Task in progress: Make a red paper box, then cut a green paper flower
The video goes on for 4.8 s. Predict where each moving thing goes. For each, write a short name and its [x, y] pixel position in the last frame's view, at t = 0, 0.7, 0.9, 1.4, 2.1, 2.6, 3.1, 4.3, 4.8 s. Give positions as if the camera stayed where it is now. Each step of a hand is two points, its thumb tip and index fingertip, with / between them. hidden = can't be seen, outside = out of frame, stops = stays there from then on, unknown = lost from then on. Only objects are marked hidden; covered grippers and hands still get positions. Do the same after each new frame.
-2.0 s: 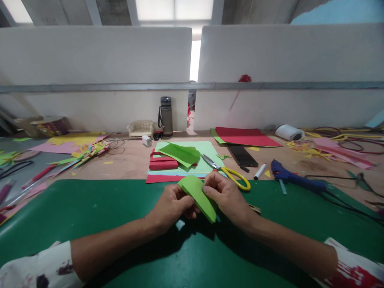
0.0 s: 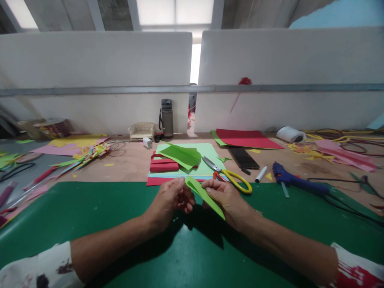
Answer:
green four-petal paper cutout: [205, 197] [204, 194] [204, 194] [204, 193] [205, 193] [204, 195] [204, 194] [203, 196] [203, 212]
left hand: [185, 176]/[191, 194] [184, 174]/[191, 196] [184, 174]/[191, 195] [188, 180]/[188, 184] [187, 177]/[188, 178] [188, 177]/[188, 178] [189, 180]/[186, 174] [189, 185]/[185, 175] [196, 202]/[203, 196]
right hand: [201, 187]/[203, 188] [202, 186]/[204, 187] [202, 186]/[203, 186] [202, 186]/[203, 186] [200, 188]/[202, 187] [200, 188]/[202, 187] [200, 187]/[203, 186] [201, 187]/[204, 186] [199, 200]/[200, 194]

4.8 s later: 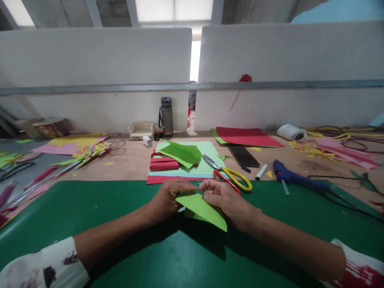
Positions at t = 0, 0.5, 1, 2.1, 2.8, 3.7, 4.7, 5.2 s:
green four-petal paper cutout: [203, 210] [201, 201] [195, 192] [200, 196] [191, 175] [183, 159] [178, 156] [180, 157]
scissors with red and yellow handles: [221, 169] [221, 169] [221, 169] [221, 169] [224, 171] [252, 157] [237, 203] [240, 203]
left hand: [196, 200]/[203, 194] [193, 188]/[197, 194] [195, 188]/[194, 190] [201, 197]/[201, 184] [191, 177]/[191, 173] [182, 161]/[182, 155] [176, 157]/[178, 148] [179, 159]/[179, 149]
right hand: [199, 198]/[200, 192] [213, 170]/[199, 182] [202, 204]/[193, 193] [204, 181]/[204, 188] [229, 172]/[229, 172] [241, 164]/[240, 154] [235, 216]/[221, 206] [235, 217]/[222, 205]

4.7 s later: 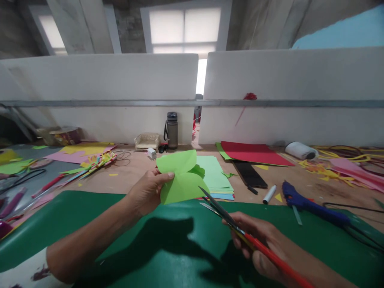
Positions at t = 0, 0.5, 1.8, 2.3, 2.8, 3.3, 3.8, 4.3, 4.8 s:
green four-petal paper cutout: [180, 176] [182, 177] [183, 180] [184, 181] [183, 181] [185, 182] [187, 186] stops
left hand: [177, 177]/[180, 167] [181, 180]/[181, 167] [182, 182]/[181, 168] [182, 183]/[183, 170] [182, 181]/[184, 171] [185, 183]/[185, 173] [188, 186]/[189, 178] [189, 186]/[189, 177] [189, 188]/[191, 179]
right hand: [238, 250]/[224, 233] [238, 250]/[224, 232] [234, 245]/[224, 232] [234, 246]/[229, 240] [235, 254]/[234, 245] [238, 257]/[232, 243] [232, 253]/[229, 243] [231, 247]/[231, 245] [231, 248]/[223, 242]

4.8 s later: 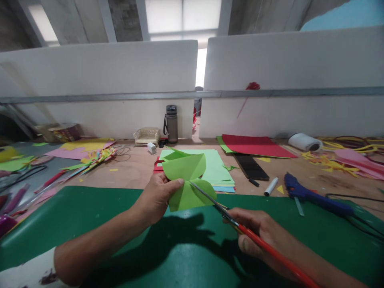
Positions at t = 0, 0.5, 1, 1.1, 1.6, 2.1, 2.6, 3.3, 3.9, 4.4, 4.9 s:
green four-petal paper cutout: [188, 181] [189, 181] [188, 181] [189, 182] [188, 182] [188, 181] [188, 181] [188, 182] [188, 181] [188, 182] [181, 172]
left hand: [189, 181]/[192, 173] [190, 182]/[191, 172] [190, 182]/[191, 173] [190, 182]/[190, 173] [190, 182]/[190, 171] [189, 181]/[190, 172] [190, 181]/[191, 171] [189, 182]/[191, 173] [188, 182]/[191, 173] [189, 183]/[190, 174] [181, 173]/[181, 163]

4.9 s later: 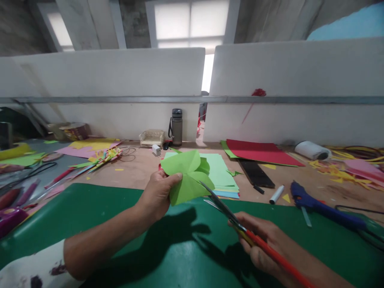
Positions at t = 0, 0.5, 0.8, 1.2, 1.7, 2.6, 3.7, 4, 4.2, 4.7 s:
green four-petal paper cutout: [186, 175] [178, 164] [182, 166] [181, 168] [184, 173] [184, 173] [193, 170] stops
scissors with red and yellow handles: [244, 230] [243, 231] [242, 234] [240, 234] [234, 232] [233, 231] [242, 231] stops
left hand: [187, 176]/[186, 166] [178, 165]/[176, 152] [182, 167]/[180, 156] [181, 168]/[181, 158] [186, 174]/[188, 167] [187, 174]/[188, 169] [194, 169]/[194, 165] stops
right hand: [233, 243]/[228, 236] [245, 253]/[225, 232] [243, 253]/[221, 233] [235, 247]/[223, 232] [223, 240]/[219, 235] [220, 237]/[221, 236] [232, 237]/[226, 232] [231, 236]/[226, 236] [232, 238]/[229, 238] [231, 242]/[234, 244]

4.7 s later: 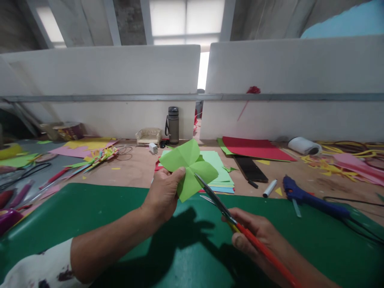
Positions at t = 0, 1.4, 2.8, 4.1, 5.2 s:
right hand: [225, 233]/[228, 236] [232, 236]/[223, 234] [238, 244]/[223, 231] [227, 230]/[219, 229] [226, 230]/[220, 232]

